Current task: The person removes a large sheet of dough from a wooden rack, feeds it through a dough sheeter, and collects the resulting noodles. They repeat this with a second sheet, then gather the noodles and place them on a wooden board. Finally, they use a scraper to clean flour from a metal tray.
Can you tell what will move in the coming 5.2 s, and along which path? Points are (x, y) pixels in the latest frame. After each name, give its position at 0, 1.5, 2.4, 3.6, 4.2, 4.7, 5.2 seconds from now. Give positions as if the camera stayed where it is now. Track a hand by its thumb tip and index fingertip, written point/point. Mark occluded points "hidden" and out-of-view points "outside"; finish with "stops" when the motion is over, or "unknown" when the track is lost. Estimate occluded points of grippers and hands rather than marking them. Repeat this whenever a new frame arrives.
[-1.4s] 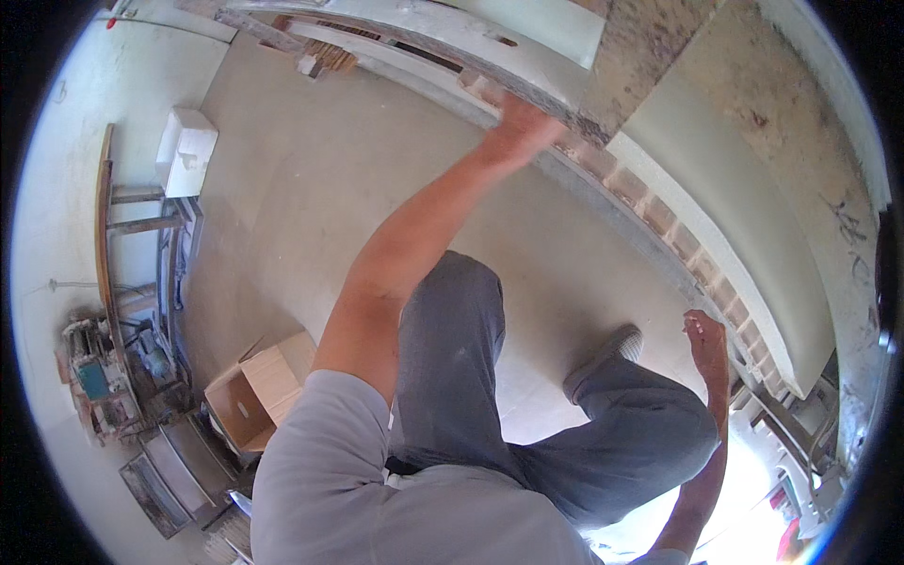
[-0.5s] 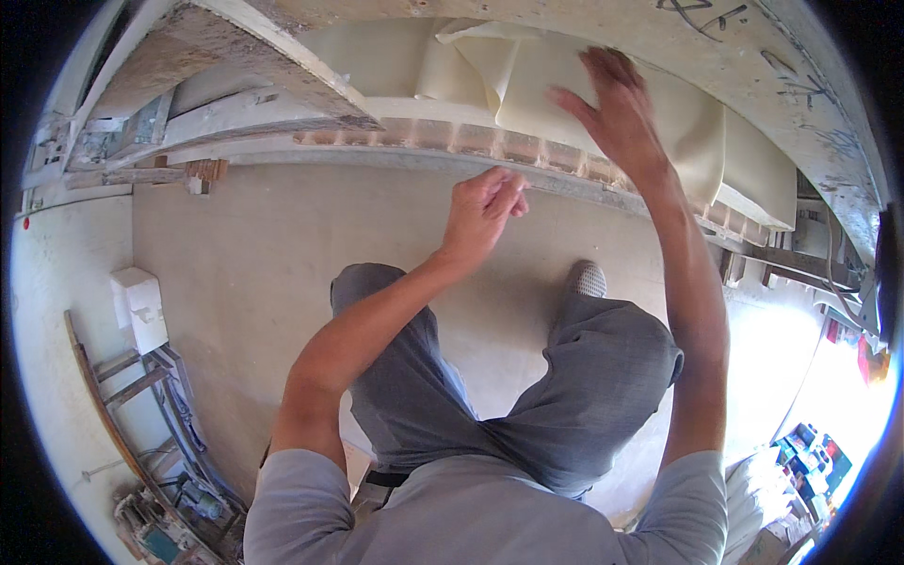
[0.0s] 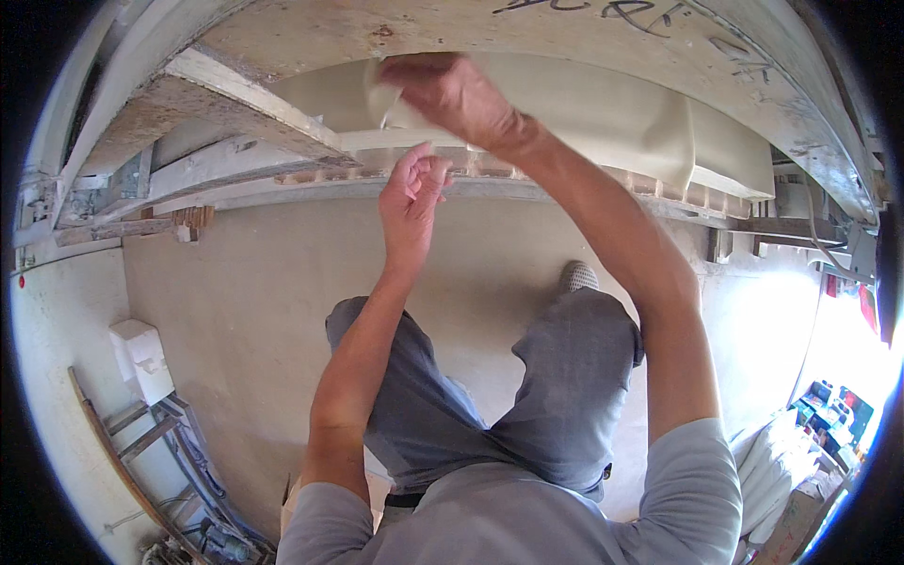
long folded dough sheet: (551, 106) (513, 104) (520, 112) (550, 107) stops
small crumpled dough scrap: hidden hidden (392, 179) (426, 214) (425, 185) hidden hidden
left hand: (437, 169)/(435, 157) (361, 153)/(387, 148) (348, 163)/(363, 139) (416, 193)/(432, 185) (405, 167)/(413, 162) (294, 365)/(297, 366) (203, 350)/(210, 343)
right hand: (408, 99)/(389, 83) (600, 37)/(603, 19) (434, 204)/(410, 142) (448, 230)/(429, 214) (380, 214)/(372, 201) (524, 186)/(527, 179) (593, 195)/(598, 196)

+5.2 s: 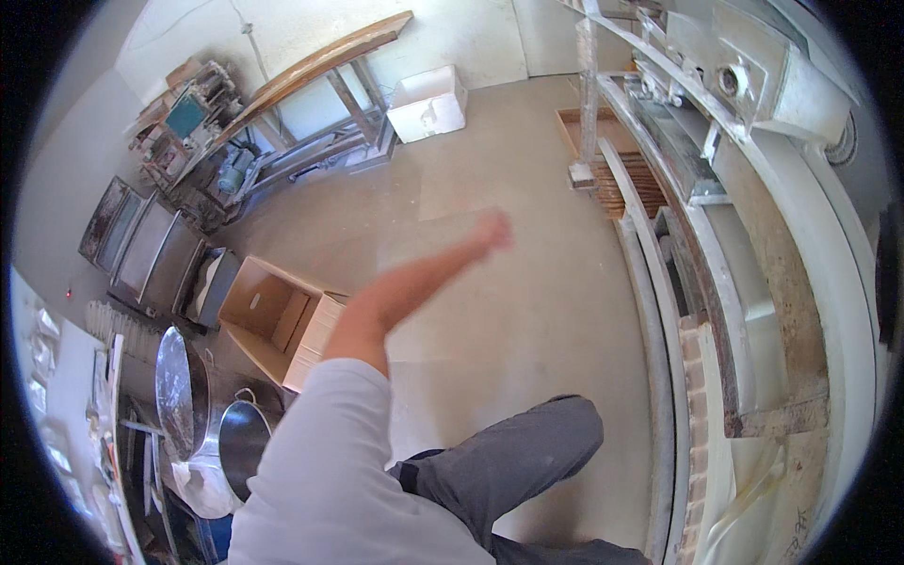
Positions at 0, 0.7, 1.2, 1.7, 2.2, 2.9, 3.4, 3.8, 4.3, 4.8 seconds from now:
long ribbed brown tray: (696, 473) (696, 473) (696, 473) outside (673, 515) (667, 517) (666, 529) (680, 525) (678, 522) (672, 521)
left hand: (501, 214)/(507, 221) (677, 417)/(677, 422) (687, 414)/(681, 423) (686, 408)/(683, 415) (687, 406)/(684, 413) (686, 408)/(686, 413) (686, 414)/(686, 418) (689, 419)/(687, 422) (690, 418)/(688, 418) (690, 412)/(689, 413)
right hand: (667, 549)/(666, 552) outside outside outside unknown

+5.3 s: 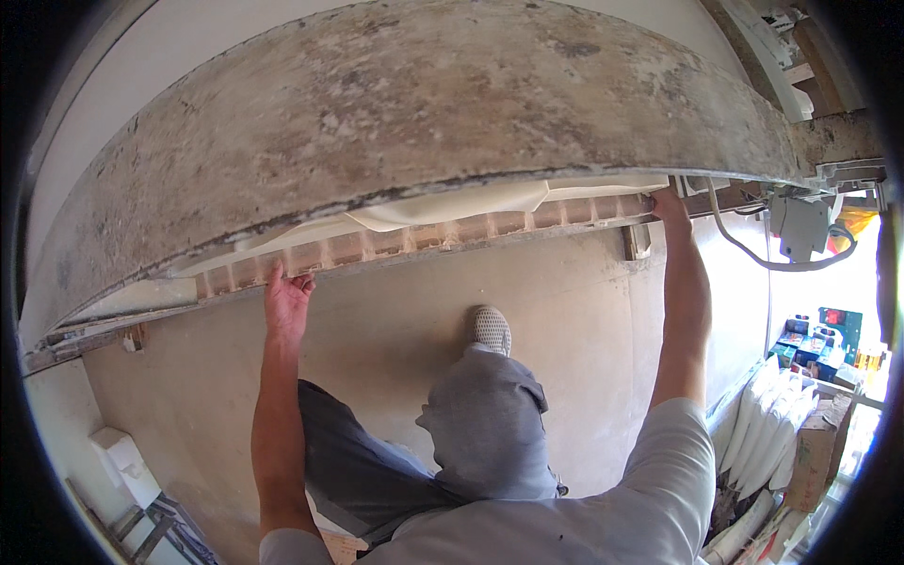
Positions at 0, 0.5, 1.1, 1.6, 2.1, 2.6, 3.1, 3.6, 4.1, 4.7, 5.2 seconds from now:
long folded dough sheet: (424, 209) (404, 190) (372, 205) (335, 244) (308, 287) (322, 300) (333, 424) (360, 537) outside (709, 427) (779, 350)
long ribbed brown tray: (438, 236) (425, 233) (411, 265) (392, 312) (360, 323) (357, 331) (355, 330) (368, 426) (558, 453) (711, 356) (761, 301)
left hand: (277, 262)/(289, 257) (265, 259)/(270, 256) (270, 297)/(276, 294) (278, 331)/(289, 325) (275, 335)/(291, 321) (266, 339)/(279, 322) (306, 458)/(313, 432) (298, 530)/(309, 504) (214, 490)/(232, 456) (467, 442)/(491, 399) (661, 391)/(651, 355)
right hand: (642, 176)/(635, 171) (645, 182)/(647, 169) (655, 202)/(658, 192) (705, 221)/(707, 212) (493, 137)/(514, 133) (521, 191)/(548, 193) (571, 286)/(607, 295) (618, 390)/(634, 408) (692, 481)/(685, 471) (747, 382)/(736, 377) (784, 325)/(774, 325)

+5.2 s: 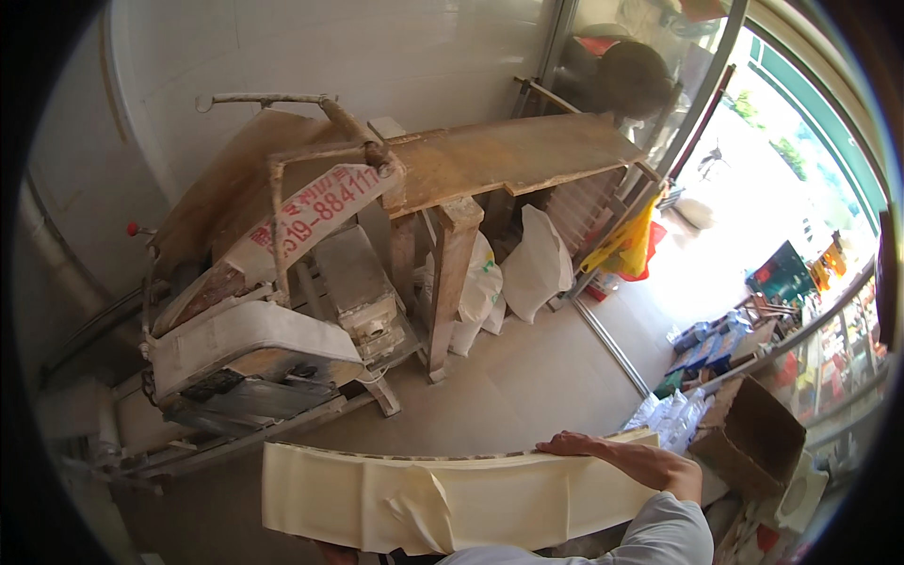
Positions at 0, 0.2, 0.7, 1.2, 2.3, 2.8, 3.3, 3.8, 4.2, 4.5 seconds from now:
long folded dough sheet: (452, 497) (489, 478) (558, 383) (563, 211) (526, 197) (514, 168) (498, 153) (486, 127) (497, 128) (503, 107)
long ribbed brown tray: (452, 458) (483, 439) (540, 347) (571, 201) (585, 240) (557, 219) (536, 212) (515, 180) stops
left hand: (311, 522)/(323, 508) (350, 524)/(357, 507) (458, 471)/(458, 458) (515, 349)/(503, 337) (440, 308)/(437, 279) (417, 255)/(415, 248) (403, 235)/(397, 231) (388, 186)/(387, 190) (370, 276)/(374, 277) (365, 370)/(375, 375)
right hand: (542, 451)/(541, 451) (566, 427)/(559, 426) (595, 318)/(589, 319) (574, 132)/(569, 136) (593, 232)/(571, 248) (582, 207)/(562, 217) (556, 192)/(546, 205) (548, 162)/(556, 169) (515, 103)/(525, 106) (488, 10)/(484, 24)

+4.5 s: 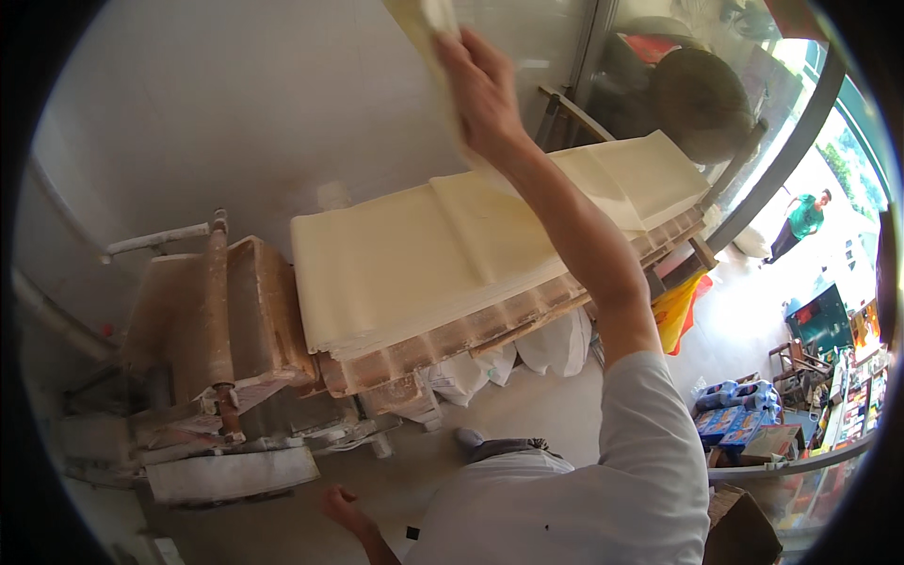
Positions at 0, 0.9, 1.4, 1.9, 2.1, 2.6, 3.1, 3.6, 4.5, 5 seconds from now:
long folded dough sheet: (473, 247) (308, 287) (254, 298) (261, 315) (274, 301) (224, 329) (210, 350) (190, 378) (227, 363) (240, 376)
left hand: (330, 488)/(340, 491) (325, 564)/(329, 564) (326, 547)/(330, 546) (318, 549)/(323, 548) outside outside (269, 545)/(272, 544) (204, 495)/(208, 495) (232, 415)/(240, 411) (217, 435)/(223, 431)
right hand: (443, 41)/(441, 71) (211, 288)/(217, 272) (300, 341)/(269, 329) (218, 302)/(229, 274) (234, 289)/(242, 263) (186, 319)/(195, 308) (183, 341)/(189, 333) (175, 365)/(172, 353) (185, 426)/(187, 416) (206, 363)/(217, 367)

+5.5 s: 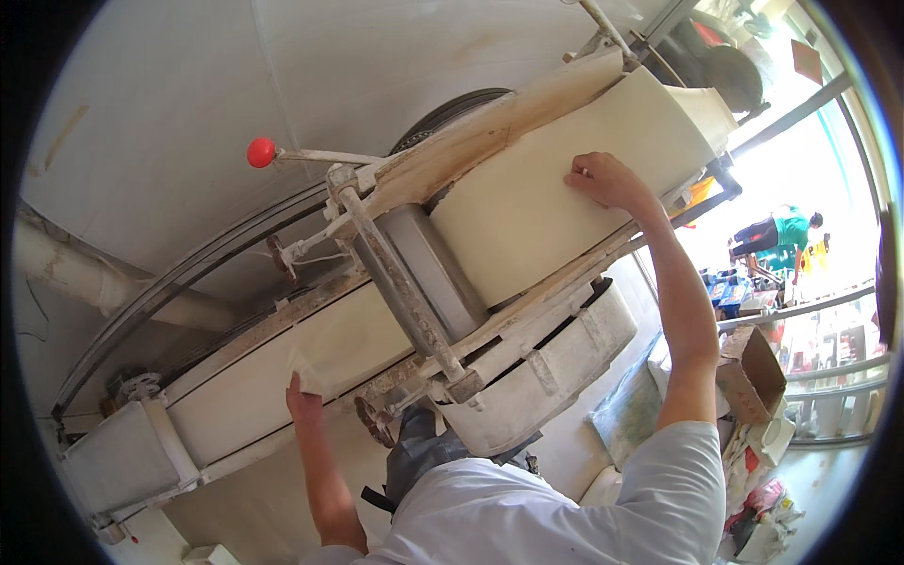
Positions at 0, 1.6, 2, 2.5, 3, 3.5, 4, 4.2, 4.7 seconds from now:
long folded dough sheet: (537, 205) (367, 331) (279, 389) (189, 463) (185, 488) (156, 473) (97, 465) hidden hidden
left hand: (294, 372)/(299, 364) (180, 448)/(185, 432) (160, 452)/(164, 435) (140, 492)/(140, 476) (152, 485)/(156, 478) unknown
right hand: (571, 178)/(583, 184) (564, 170)/(572, 187) (322, 230)/(341, 229) (199, 453)/(198, 437) (164, 476)/(171, 470) (125, 441)/(129, 436) (72, 438)/(77, 433) unknown

